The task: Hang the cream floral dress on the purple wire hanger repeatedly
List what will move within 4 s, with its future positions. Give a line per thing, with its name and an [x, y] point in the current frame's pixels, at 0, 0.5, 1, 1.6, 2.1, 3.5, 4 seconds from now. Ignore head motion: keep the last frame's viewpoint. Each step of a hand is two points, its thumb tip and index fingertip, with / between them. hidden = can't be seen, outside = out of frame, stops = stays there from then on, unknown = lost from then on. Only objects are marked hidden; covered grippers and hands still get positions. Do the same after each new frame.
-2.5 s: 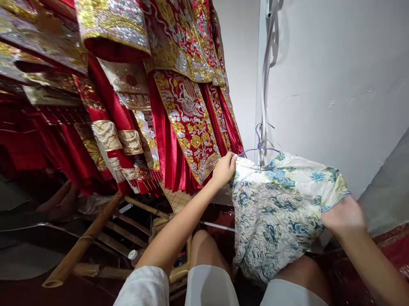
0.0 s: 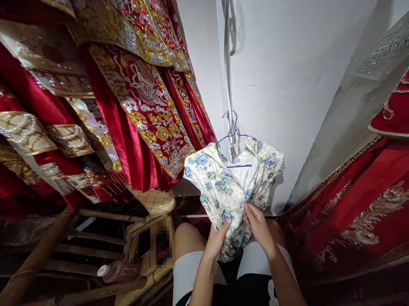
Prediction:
cream floral dress: [231, 194] [233, 186] [242, 188] [243, 196] [230, 187] [266, 251] [258, 233]
left hand: [230, 219]/[224, 207] [230, 220]/[223, 209] [243, 217]/[244, 222] [235, 163]/[237, 155] [181, 171]/[184, 173] [245, 221]/[254, 223] [245, 237]/[241, 233]
right hand: [245, 205]/[246, 217] [241, 212]/[242, 224] [245, 178]/[244, 182] [243, 161]/[239, 168] [238, 190]/[238, 198] unknown

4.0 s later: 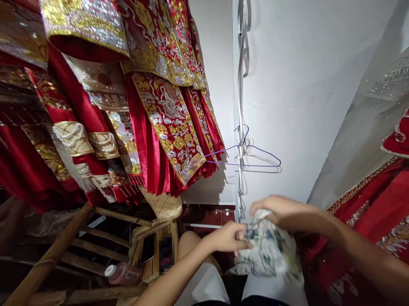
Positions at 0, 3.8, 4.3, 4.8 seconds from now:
cream floral dress: [267, 251] [246, 205] [240, 199] [249, 194]
left hand: [253, 255]/[249, 250] [233, 227]/[236, 222] [229, 229]/[223, 223] [250, 229]/[252, 234]
right hand: [268, 223]/[259, 226] [250, 228]/[251, 239] [250, 221]/[254, 235] [245, 204]/[246, 215]

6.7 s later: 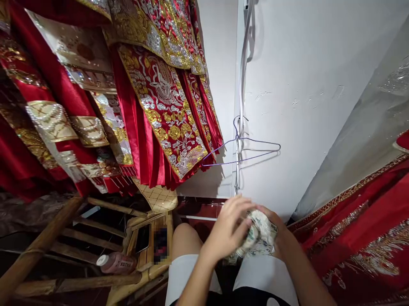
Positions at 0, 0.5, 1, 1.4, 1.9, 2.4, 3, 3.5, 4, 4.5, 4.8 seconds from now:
cream floral dress: [256, 236] [231, 212] [232, 204] [246, 193] [243, 194] [233, 203] [245, 177] [214, 247] [227, 208] [231, 197] [233, 195]
purple wire hanger: [242, 150] [242, 150] [258, 153] [254, 144] [242, 143] [239, 145] [212, 140] [203, 182] [244, 171] [240, 153] [247, 150]
left hand: [255, 223]/[260, 207] [203, 210]/[201, 210] [208, 169]/[210, 164] [210, 162]/[214, 160] unknown

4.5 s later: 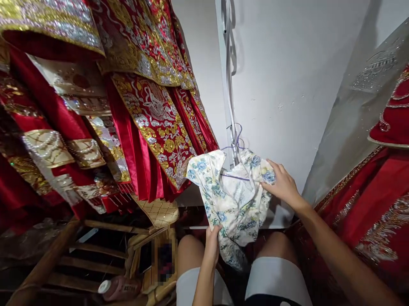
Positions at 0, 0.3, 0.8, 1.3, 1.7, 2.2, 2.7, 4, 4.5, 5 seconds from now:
cream floral dress: [231, 202] [233, 201] [238, 201] [241, 197] [241, 198] [243, 194] [256, 195] [244, 218] [248, 234] [258, 237]
left hand: [222, 222]/[220, 218] [237, 232]/[231, 220] [243, 248]/[241, 231] [250, 252]/[246, 243] [235, 241]/[224, 228] [249, 228]/[248, 233] [245, 193]/[243, 186] [217, 204]/[219, 209] [250, 219]/[254, 218] unknown
right hand: [262, 180]/[266, 159] [265, 214]/[269, 210] [254, 214]/[257, 227] [257, 217]/[263, 230] [246, 224]/[249, 236] [240, 185]/[240, 193] [247, 162]/[245, 169] [243, 221]/[243, 229] unknown

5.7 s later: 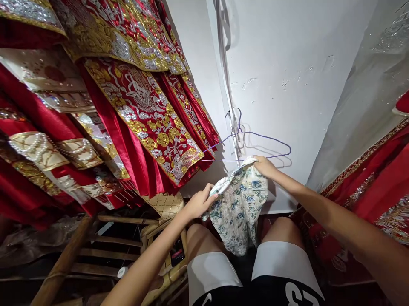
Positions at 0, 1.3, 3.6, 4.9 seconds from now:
cream floral dress: [238, 206] [251, 188] [233, 190] [243, 180]
purple wire hanger: [244, 146] [245, 136] [236, 142] [236, 142]
left hand: [218, 195]/[216, 197] [212, 147]/[215, 151] [230, 209]/[233, 203] [253, 217]/[254, 223]
right hand: [252, 163]/[249, 165] [283, 145]/[282, 142] [248, 212]/[253, 224] [241, 163]/[240, 169]

